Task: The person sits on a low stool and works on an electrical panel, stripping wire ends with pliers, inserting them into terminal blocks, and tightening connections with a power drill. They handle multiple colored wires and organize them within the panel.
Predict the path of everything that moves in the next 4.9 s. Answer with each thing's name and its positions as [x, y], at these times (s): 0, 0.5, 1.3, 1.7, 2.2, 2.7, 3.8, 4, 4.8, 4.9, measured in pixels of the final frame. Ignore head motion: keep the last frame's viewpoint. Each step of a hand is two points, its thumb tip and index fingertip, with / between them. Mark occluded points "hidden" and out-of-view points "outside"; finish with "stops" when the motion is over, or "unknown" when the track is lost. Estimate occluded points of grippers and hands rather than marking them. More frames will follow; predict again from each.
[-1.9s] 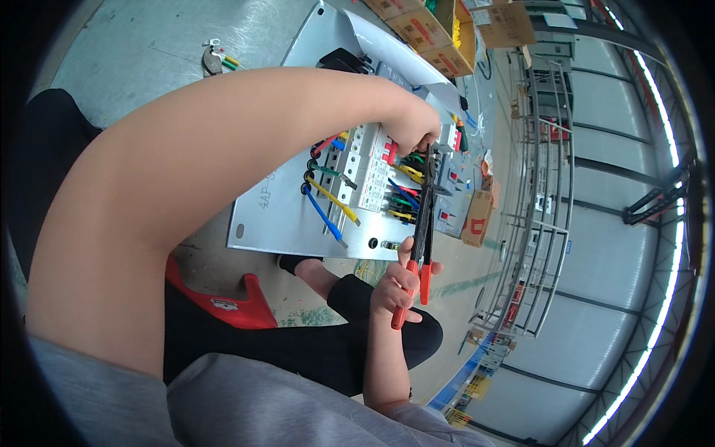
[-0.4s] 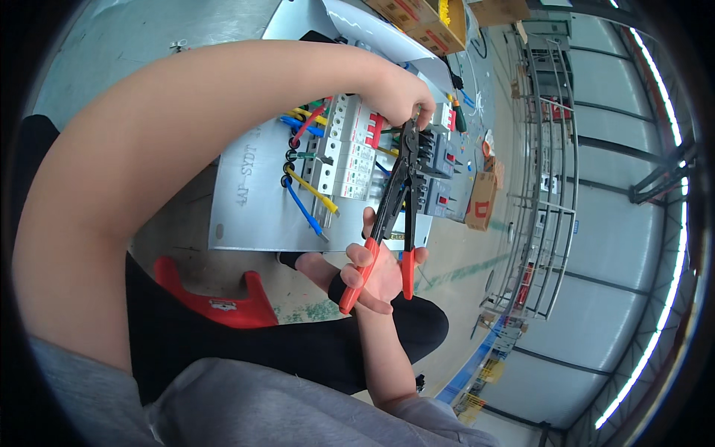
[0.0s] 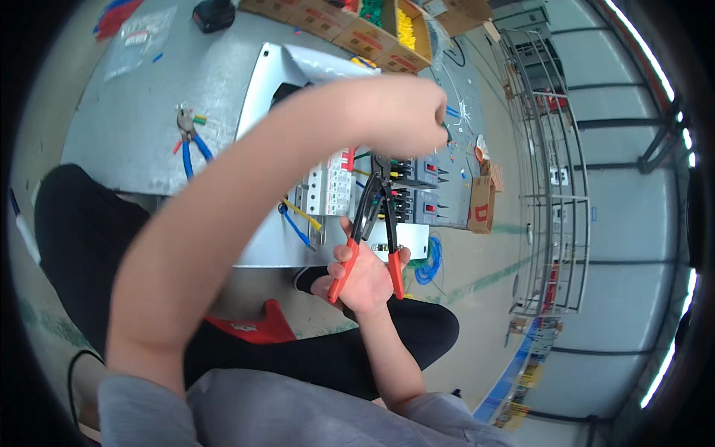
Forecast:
red-handled black crimping pliers: [374, 223] [370, 206] [371, 207] [371, 206] [370, 208] [370, 217] [372, 208] [371, 208] [379, 205] [381, 203]
left hand: [423, 150]/[417, 140] [328, 295]/[313, 256] [361, 250]/[386, 225] [366, 245]/[389, 225] [370, 234]/[388, 228] [380, 233]/[388, 237] [392, 221]/[388, 237] [391, 224]/[384, 243] [390, 217]/[405, 222] [388, 211]/[405, 214]
right hand: [413, 248]/[343, 218] [397, 253]/[328, 229] [403, 240]/[349, 244] [402, 244]/[349, 241] [386, 259]/[340, 238] [378, 243]/[351, 255] [375, 246]/[353, 276] [370, 244]/[359, 278] [394, 237]/[394, 261] [404, 234]/[402, 263]

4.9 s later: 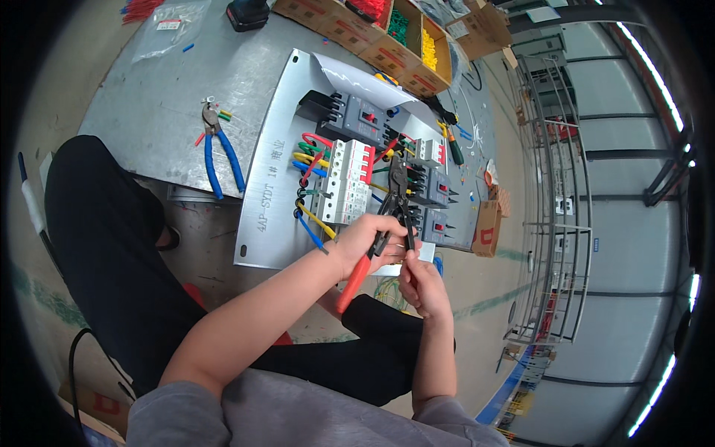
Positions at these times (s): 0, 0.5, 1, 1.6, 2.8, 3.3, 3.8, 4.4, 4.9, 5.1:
red-handled black crimping pliers: [393, 219] [432, 228] [456, 235] [512, 298] [455, 322] [528, 325] [467, 201] [450, 188] [454, 184] [454, 177]
short red wire: [388, 150] [388, 150] [388, 150] [401, 163] [382, 153] [386, 154] stops
left hand: [400, 227]/[416, 231] [446, 233]/[437, 246] [446, 273]/[423, 281] [393, 174]/[386, 164] [379, 142]/[366, 150] [371, 164]/[375, 158] [374, 150]/[370, 146] [274, 87]/[244, 110] [310, 199]/[302, 159] [321, 203]/[310, 158]
right hand: [412, 251]/[408, 279] [442, 249]/[435, 267] [480, 251]/[474, 260] [521, 302]/[497, 302] [450, 318]/[438, 314] [511, 319]/[492, 317] [468, 231]/[452, 238] [450, 211]/[445, 222] [454, 196]/[454, 195] [420, 182]/[420, 171]

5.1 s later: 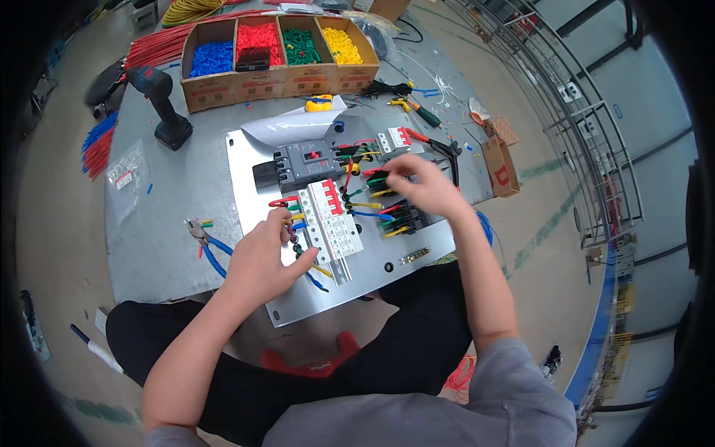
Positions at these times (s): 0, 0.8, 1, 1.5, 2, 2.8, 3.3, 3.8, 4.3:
left hand: [309, 252]/[283, 220] [310, 240]/[319, 208] [308, 233]/[320, 207] [290, 235]/[287, 229] [301, 262]/[301, 243] [308, 244]/[305, 239] [311, 246]/[312, 241] stops
right hand: [393, 177]/[389, 166] [362, 197]/[357, 189] [366, 196]/[361, 188] [374, 179]/[366, 171] [320, 260]/[316, 247] [314, 256]/[316, 240] [314, 244]/[308, 233] [310, 232]/[310, 229] [317, 236]/[312, 231]

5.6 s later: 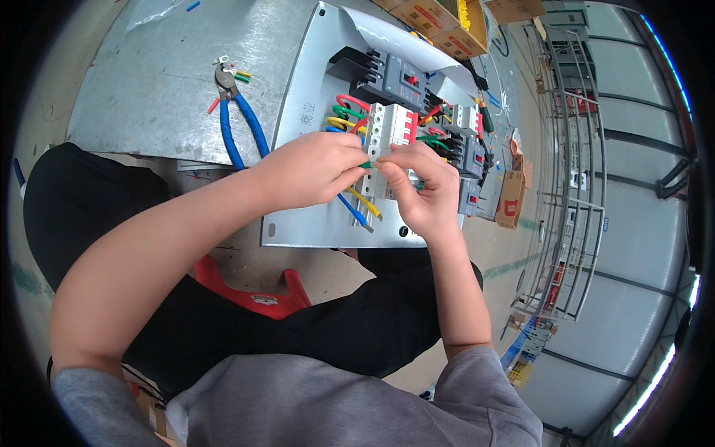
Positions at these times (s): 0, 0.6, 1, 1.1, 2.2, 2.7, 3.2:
right hand: [381, 167]/[383, 163] [383, 170]/[385, 167] [382, 170]/[383, 167] [382, 171]/[384, 167] [381, 172]/[385, 170] [382, 175]/[386, 174] [384, 174]/[390, 176]

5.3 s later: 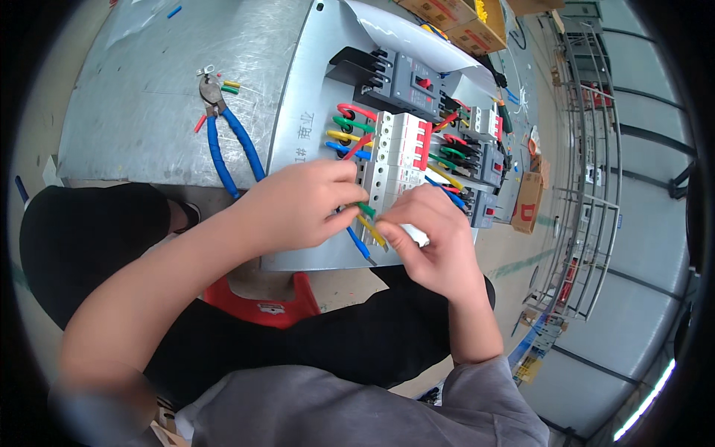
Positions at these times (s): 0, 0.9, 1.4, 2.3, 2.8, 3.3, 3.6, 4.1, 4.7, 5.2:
short green wire: [364, 208] [397, 192] [394, 189] hidden hidden hidden hidden hidden hidden hidden
left hand: [347, 215]/[354, 200] [348, 220]/[359, 209] [367, 200]/[369, 187] [362, 185]/[355, 180] [365, 180]/[387, 164] [397, 180]/[411, 148] [395, 178]/[411, 153] [419, 160]/[413, 149] [426, 146]/[417, 149] [427, 151]/[419, 152]
right hand: [381, 228]/[391, 222] [376, 233]/[385, 223] [398, 192]/[401, 196] [500, 153]/[490, 146] [415, 156]/[415, 141] [425, 153]/[425, 143] [433, 160]/[438, 151] [449, 164]/[450, 155] [435, 155]/[441, 151] [443, 165]/[447, 163]

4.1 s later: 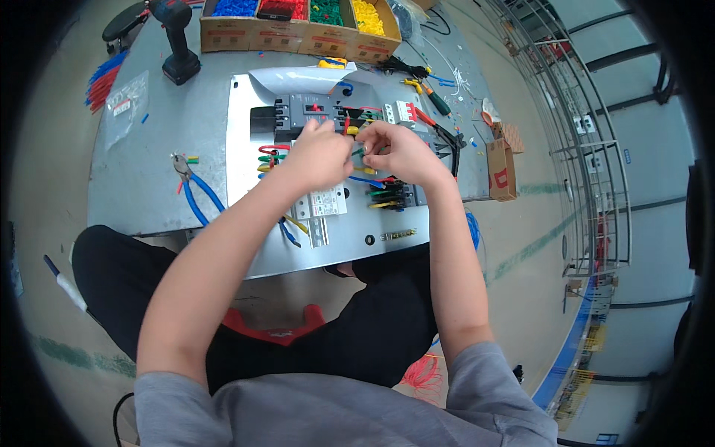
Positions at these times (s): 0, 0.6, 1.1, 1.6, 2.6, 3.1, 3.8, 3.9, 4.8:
left hand: [345, 167]/[339, 160] [348, 154]/[344, 159] [349, 157]/[345, 161] [352, 160]/[349, 162] [350, 155]/[348, 159] [344, 152]/[342, 156] [261, 171]/[267, 152] [269, 176]/[277, 161] [284, 253]/[276, 240]
right hand: [365, 159]/[364, 152] [354, 157]/[363, 152] [360, 162]/[369, 160] [363, 161]/[377, 163] [357, 153]/[372, 156] [367, 168]/[362, 164] [373, 143]/[366, 141] [369, 140]/[362, 132] [361, 192]/[366, 180]

